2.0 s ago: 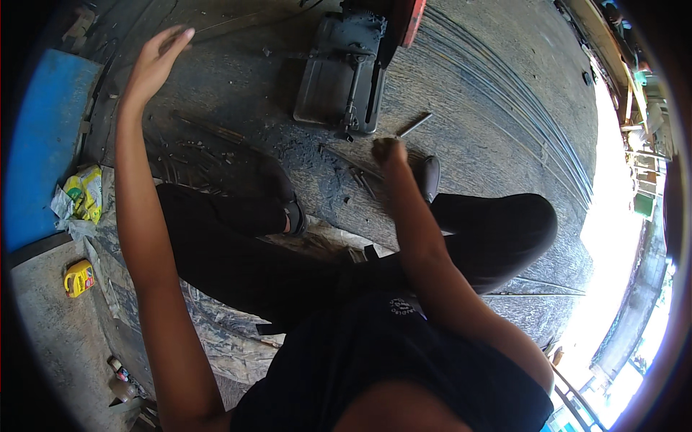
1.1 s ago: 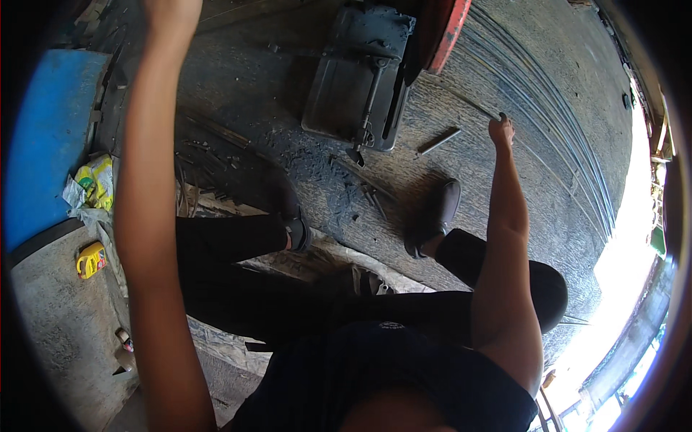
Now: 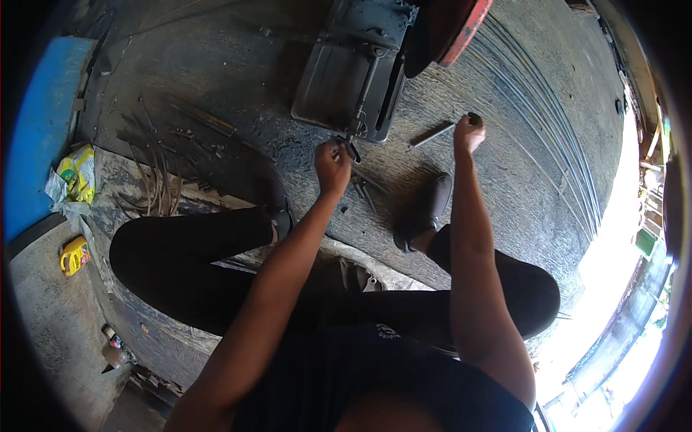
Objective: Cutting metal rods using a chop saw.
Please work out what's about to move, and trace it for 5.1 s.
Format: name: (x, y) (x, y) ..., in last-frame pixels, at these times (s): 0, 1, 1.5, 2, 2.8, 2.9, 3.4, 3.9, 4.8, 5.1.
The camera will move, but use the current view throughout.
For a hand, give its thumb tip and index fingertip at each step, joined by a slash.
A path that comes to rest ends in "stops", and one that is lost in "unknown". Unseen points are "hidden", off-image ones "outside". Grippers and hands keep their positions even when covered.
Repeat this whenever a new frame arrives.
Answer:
long thin metal rod: (476, 121) (501, 129) (501, 131) (507, 126) (499, 124) (498, 124) (499, 126) (493, 135) (496, 128) (494, 127)
left hand: (345, 146)/(335, 144) (343, 149)/(352, 149) (339, 142)/(352, 152) (335, 140)/(351, 153) (331, 143)/(341, 146) (331, 144)/(341, 147) (337, 145)/(347, 149) (359, 150)/(356, 149) (338, 144)/(350, 153) (338, 144)/(351, 155)
right hand: (467, 116)/(471, 114) (495, 131)/(500, 124) (493, 128)/(503, 129) (502, 124)/(510, 131) (494, 121)/(501, 131) (492, 121)/(500, 132) (493, 120)/(499, 128) (487, 130)/(494, 138) (489, 125)/(497, 132) (487, 124)/(495, 132)

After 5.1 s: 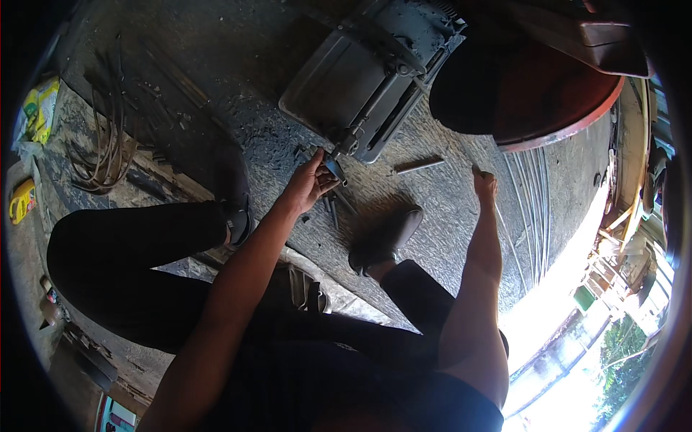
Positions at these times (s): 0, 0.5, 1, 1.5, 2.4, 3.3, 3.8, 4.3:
long thin metal rod: (478, 171) (477, 171) (480, 175) (477, 172) (478, 175) (486, 163) (482, 165) (469, 151)
left hand: (319, 149)/(329, 164) (371, 93)/(357, 79) (398, 73)/(406, 60) (357, 66)/(365, 40) (298, 113)/(286, 102) (306, 98)/(297, 91) stops
right hand: (472, 166)/(476, 174) (469, 165)/(473, 173) (473, 168)/(479, 175) (468, 163)/(476, 174) (489, 180)/(482, 174) (496, 169)/(492, 163) (491, 170)/(489, 163) (484, 147)/(478, 141)

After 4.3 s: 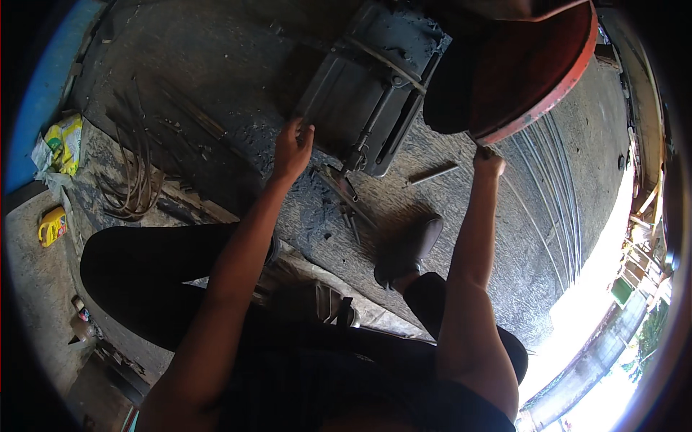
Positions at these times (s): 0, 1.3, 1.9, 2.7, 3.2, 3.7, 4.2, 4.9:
long thin metal rod: (486, 152) (466, 146) (469, 141) (466, 145) (465, 147) (461, 142) stops
left hand: (312, 126)/(305, 119) (243, 0)/(261, 4) outside (211, 40)/(218, 44) (273, 12)/(268, 14) (288, 12)/(286, 9) (286, 12)/(285, 9) (281, 15)/(283, 11)
right hand: (499, 147)/(493, 141) (482, 129)/(476, 121) (479, 130)/(473, 122) (476, 138)/(471, 129) (463, 135)/(469, 129) (465, 129)/(466, 123) (457, 131)/(459, 123) (465, 128)/(461, 122)

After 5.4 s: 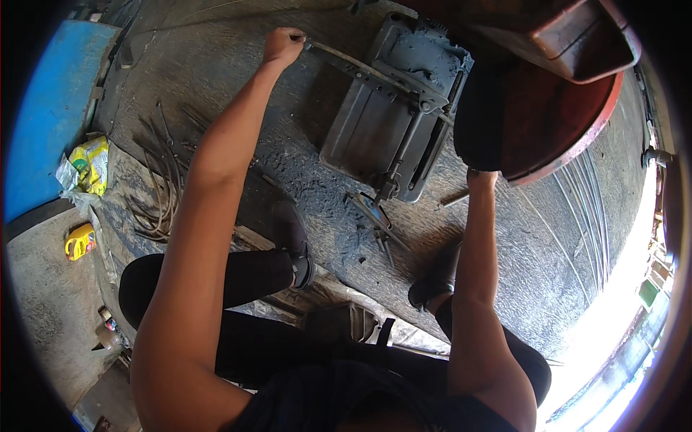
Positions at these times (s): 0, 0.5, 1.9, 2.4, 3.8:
long thin metal rod: (489, 157) (496, 162) (510, 172) stops
chop saw head with red blade guard: (546, 110) (546, 110) (523, 117) (527, 103) (524, 134)
left hand: (304, 37)/(302, 34) (273, 18)/(258, 16) unknown
right hand: (492, 144)/(487, 137) (503, 155)/(490, 153) (502, 180)/(499, 180) (403, 197)/(400, 189) (376, 186)/(369, 188)

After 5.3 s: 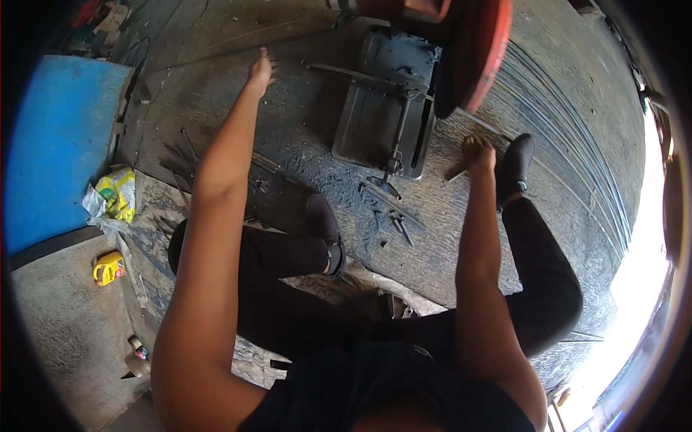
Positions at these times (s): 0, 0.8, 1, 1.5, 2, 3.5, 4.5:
long thin metal rod: (492, 129) (491, 133) (492, 134) (491, 133) (487, 131) (469, 120) (518, 160)
chop saw head with red blade guard: (474, 52) (474, 52) (474, 52) (474, 52) (474, 52) (474, 52) (470, 71)
left hand: (259, 42)/(271, 52) (289, 47)/(297, 59) (289, 46)/(297, 58) (273, 43)/(279, 53) (248, 36)/(252, 45) outside/(223, 9) unknown
right hand: (483, 140)/(474, 138) (491, 124)/(486, 123) (491, 126)/(486, 125) (492, 127)/(485, 127) (485, 127)/(479, 126) (461, 110)/(453, 111) (390, 182)/(392, 175)

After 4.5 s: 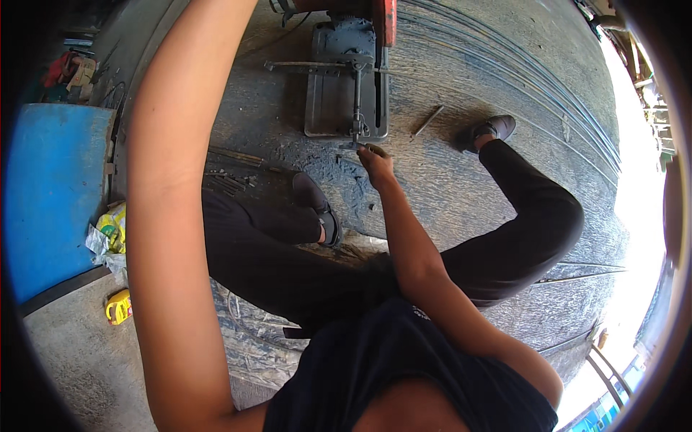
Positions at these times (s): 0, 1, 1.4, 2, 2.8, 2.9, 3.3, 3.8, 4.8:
chop saw vise crank handle: (365, 149) (355, 150) (357, 151) (356, 153) (355, 153) (355, 153) (354, 149) stops
chop saw head with red blade guard: (385, 22) (387, 33) (385, 34) (384, 37) (384, 37) (384, 37) (384, 41) (384, 41) (383, 48)
right hand: (363, 149)/(364, 145) (353, 151)/(366, 146) (355, 144)/(352, 151) (357, 145)/(354, 148) (360, 144)/(355, 147) (360, 145)/(356, 148) (357, 152)/(370, 144) (367, 140)/(359, 144) (368, 147)/(349, 149)

